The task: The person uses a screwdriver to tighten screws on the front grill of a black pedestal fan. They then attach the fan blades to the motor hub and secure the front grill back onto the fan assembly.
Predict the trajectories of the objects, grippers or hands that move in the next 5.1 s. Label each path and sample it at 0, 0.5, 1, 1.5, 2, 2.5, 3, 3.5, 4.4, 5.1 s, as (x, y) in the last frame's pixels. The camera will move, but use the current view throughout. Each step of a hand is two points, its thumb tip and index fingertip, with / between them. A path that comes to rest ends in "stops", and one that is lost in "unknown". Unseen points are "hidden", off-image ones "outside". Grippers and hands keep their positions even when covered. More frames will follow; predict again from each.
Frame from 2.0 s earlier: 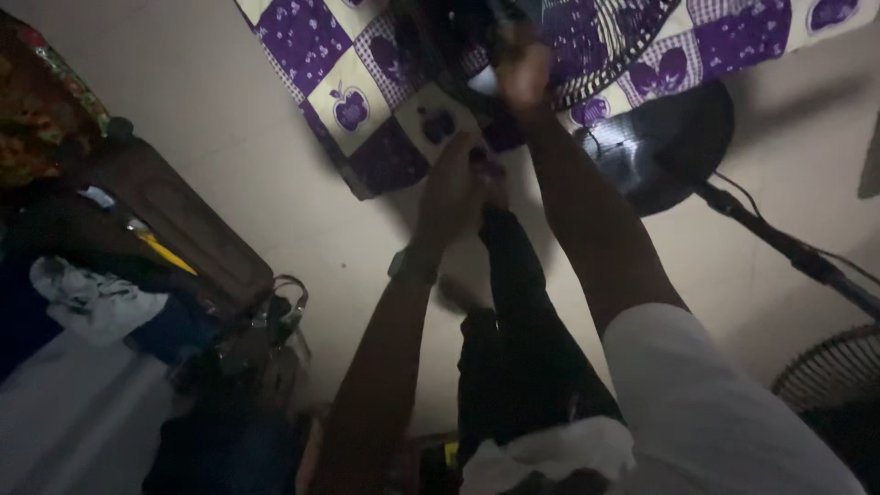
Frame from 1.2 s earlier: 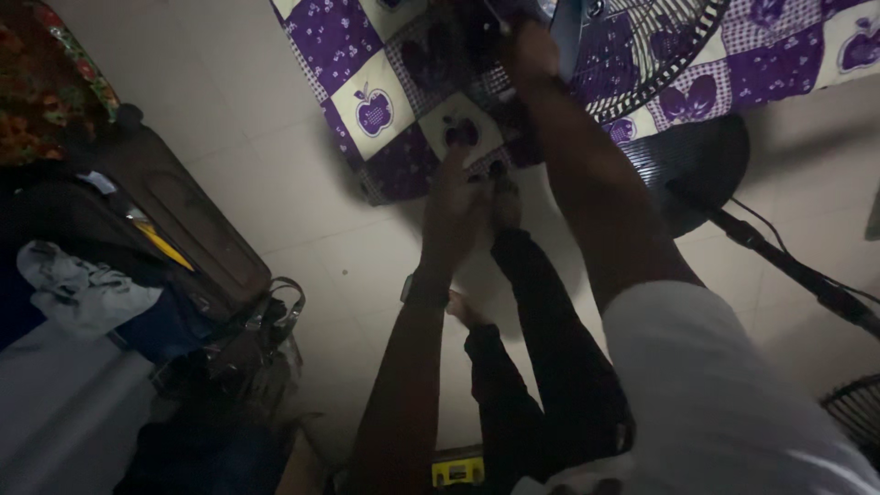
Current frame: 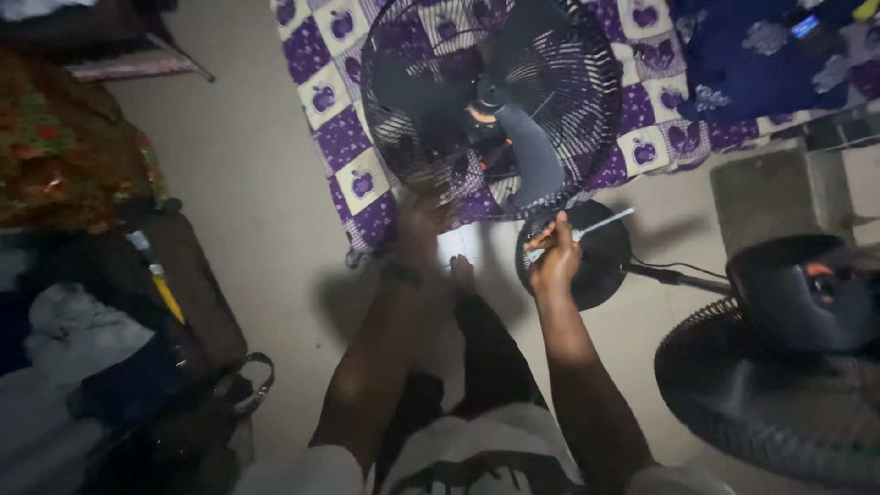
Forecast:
yellow-handled screwdriver: (572, 237) (512, 165) (529, 154) (537, 150) hidden hidden hidden (483, 185) (481, 145) (575, 277)
round fan grill with blades: (491, 94) (583, 59) (642, 15) (652, 10) (603, 29) (475, 51) (427, 119) (430, 133) (429, 106) (477, 151)
left hand: (433, 194)/(440, 182) (468, 167)/(478, 154) (492, 163)/(507, 142) (492, 144)/(507, 71) (524, 134)/(510, 95) (450, 138)/(444, 135) (453, 159)/(451, 155) (459, 157)/(458, 157) (446, 132)/(450, 137) (523, 260)/(531, 263)
right hand: (564, 218)/(554, 230) (537, 128)/(508, 115) (548, 102)/(516, 100) (570, 87)/(532, 89) (522, 118)/(499, 111) (483, 134)/(470, 136) (473, 148)/(465, 149) (498, 168)/(491, 167) (469, 144)/(468, 140) (543, 274)/(543, 263)

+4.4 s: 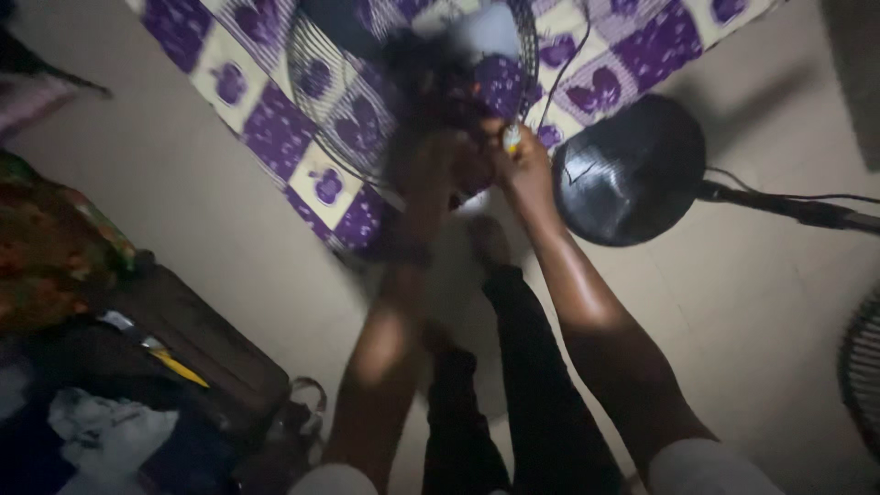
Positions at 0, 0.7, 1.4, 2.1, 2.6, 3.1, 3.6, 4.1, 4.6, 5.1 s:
yellow-handled screwdriver: (512, 139) (783, 458) outside outside outside outside outside outside outside outside
round fan grill with blades: (415, 76) (398, 56) stops
small metal screw: hidden (688, 432) outside outside outside outside outside outside outside outside
left hand: (455, 134)/(462, 134) (666, 420)/(674, 408) outside outside outside outside outside outside outside outside
right hand: (493, 144)/(490, 136) (719, 461)/(711, 432) outside outside outside outside outside outside outside outside

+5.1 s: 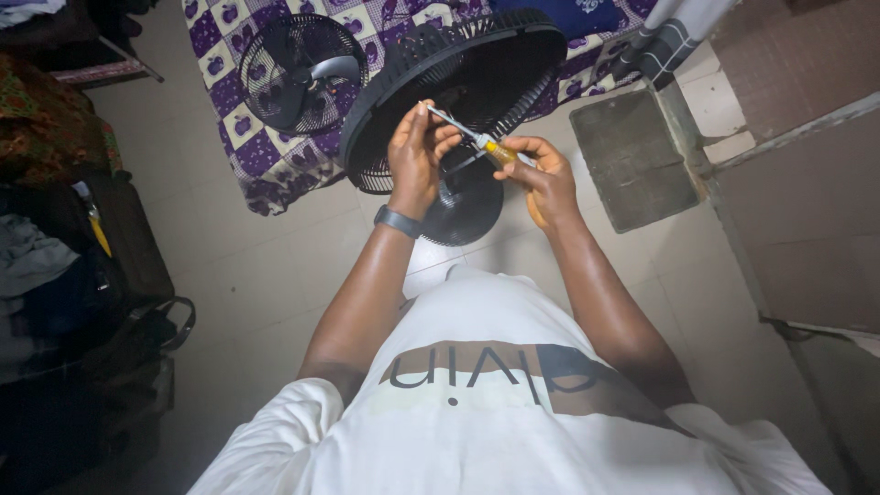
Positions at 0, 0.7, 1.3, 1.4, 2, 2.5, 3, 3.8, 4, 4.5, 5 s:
yellow-handled screwdriver: (483, 140) (537, 126) (548, 72) (539, 81) (518, 42) (508, 25) (509, 22) (514, 16) (513, 13) (526, 17) (530, 34)
black pedestal fan: (451, 85) (451, 85) (451, 85) (451, 85) (451, 85) (451, 85) (451, 85) (451, 85) (451, 85) outside (454, 1)
small metal screw: (426, 106) (487, 82) hidden hidden hidden hidden hidden hidden hidden hidden hidden
left hand: (421, 108)/(435, 104) (455, 130)/(460, 129) (474, 97)/(477, 100) (474, 102)/(475, 106) (469, 84)/(462, 88) (449, 75)/(455, 80) (447, 74)/(452, 75) (450, 73)/(459, 78) (451, 74)/(460, 81) (416, 77)/(385, 62) (419, 71)/(414, 49)
right hand: (510, 163)/(513, 146) (567, 147)/(569, 134) (568, 94)/(572, 88) (561, 101)/(564, 96) (537, 60)/(539, 54) (527, 42)/(530, 37) (524, 39)/(528, 33) (526, 33)/(532, 24) (527, 31)/(529, 24) (528, 36)/(541, 28) (544, 50)/(552, 45)

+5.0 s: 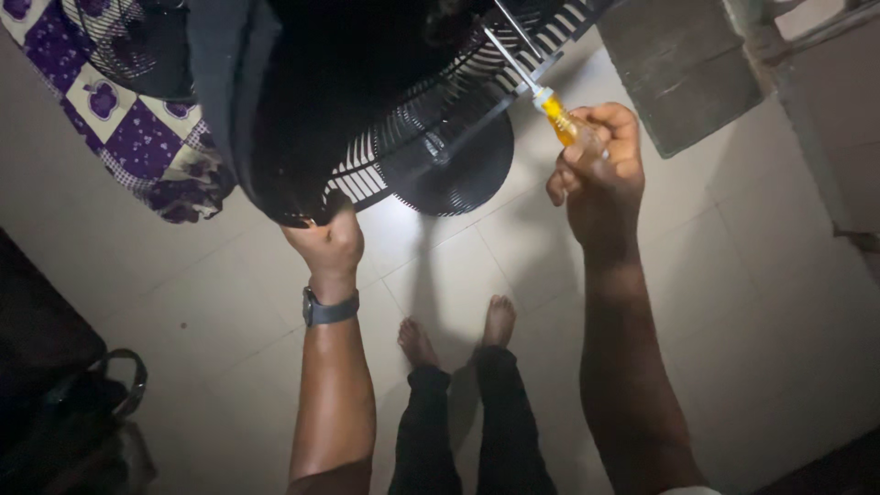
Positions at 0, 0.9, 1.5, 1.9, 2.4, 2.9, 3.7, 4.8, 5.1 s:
yellow-handled screwdriver: (546, 100) (549, 100) (558, 130) (557, 132) (553, 175) (540, 186) (531, 199) (528, 176) (531, 177)
black pedestal fan: (371, 69) (389, 58) (543, 33) (702, 236) outside (715, 432) (550, 468) (514, 376) (517, 378)
left hand: (335, 197)/(314, 166) (354, 196)/(340, 161) (396, 228)/(303, 161) (493, 165)/(462, 24) (506, 324)/(584, 159) (416, 341)/(414, 206) (420, 336)/(419, 228) (418, 294)/(406, 189) (422, 294)/(408, 189)
right hand: (579, 147)/(593, 118) (577, 133)/(595, 118) (583, 165)/(590, 145) (577, 161)/(588, 148) (582, 191)/(573, 184) (565, 197)/(559, 187) (552, 212)/(550, 201) (557, 190)/(554, 187) (550, 196)/(557, 180)

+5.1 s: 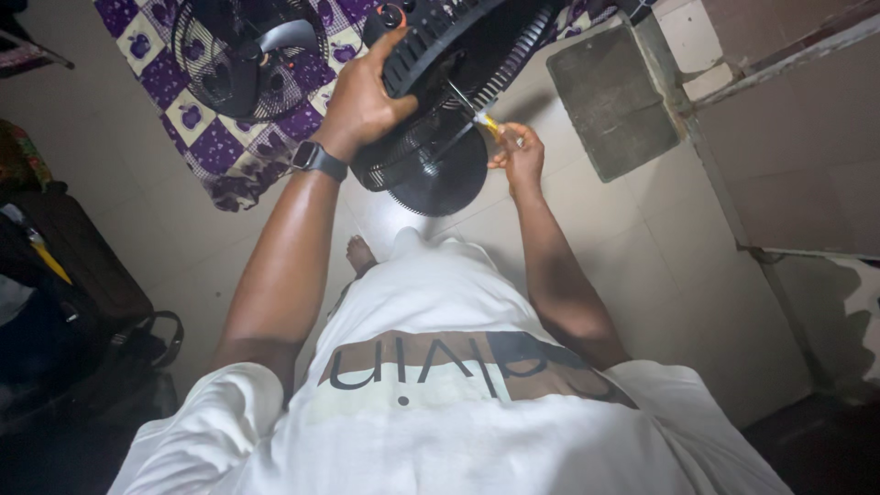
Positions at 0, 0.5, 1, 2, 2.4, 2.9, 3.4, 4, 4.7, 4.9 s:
right hand: (498, 131)/(503, 126) (501, 127)/(503, 128) (494, 131)/(509, 118) (497, 127)/(500, 132) (499, 125)/(503, 126) (492, 132)/(507, 120) (495, 127)/(502, 121) (498, 125)/(513, 114) (503, 122)/(508, 124) (511, 120)/(516, 112)

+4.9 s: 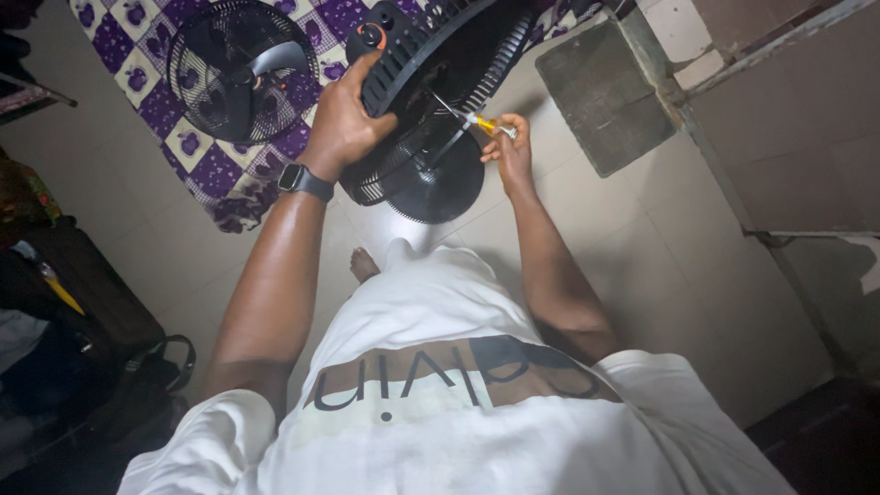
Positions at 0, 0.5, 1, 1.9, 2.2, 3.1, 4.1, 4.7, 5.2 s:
yellow-handled screwdriver: (477, 121) (473, 125) (471, 126) (465, 129) (465, 134) (459, 141) (459, 143) (509, 144) (395, 143)
black pedestal fan: (433, 76) (430, 75) (426, 73) (423, 75) (420, 74) (426, 78) (419, 79) (405, 94) (371, 138)
left hand: (386, 119)/(380, 55) (387, 117)/(376, 51) (386, 115)/(375, 51) (383, 116)/(373, 51) (381, 122)/(373, 58) (380, 145)/(382, 73) (383, 140)/(378, 71) (382, 137)/(352, 86) (291, 215)/(271, 191)
right hand: (499, 122)/(504, 114) (488, 133)/(491, 129) (488, 127)/(489, 131) (480, 133)/(476, 143) (466, 147)/(481, 132) (459, 152)/(462, 136) (456, 152)/(463, 137) (507, 158)/(498, 146) (395, 155)/(386, 142)

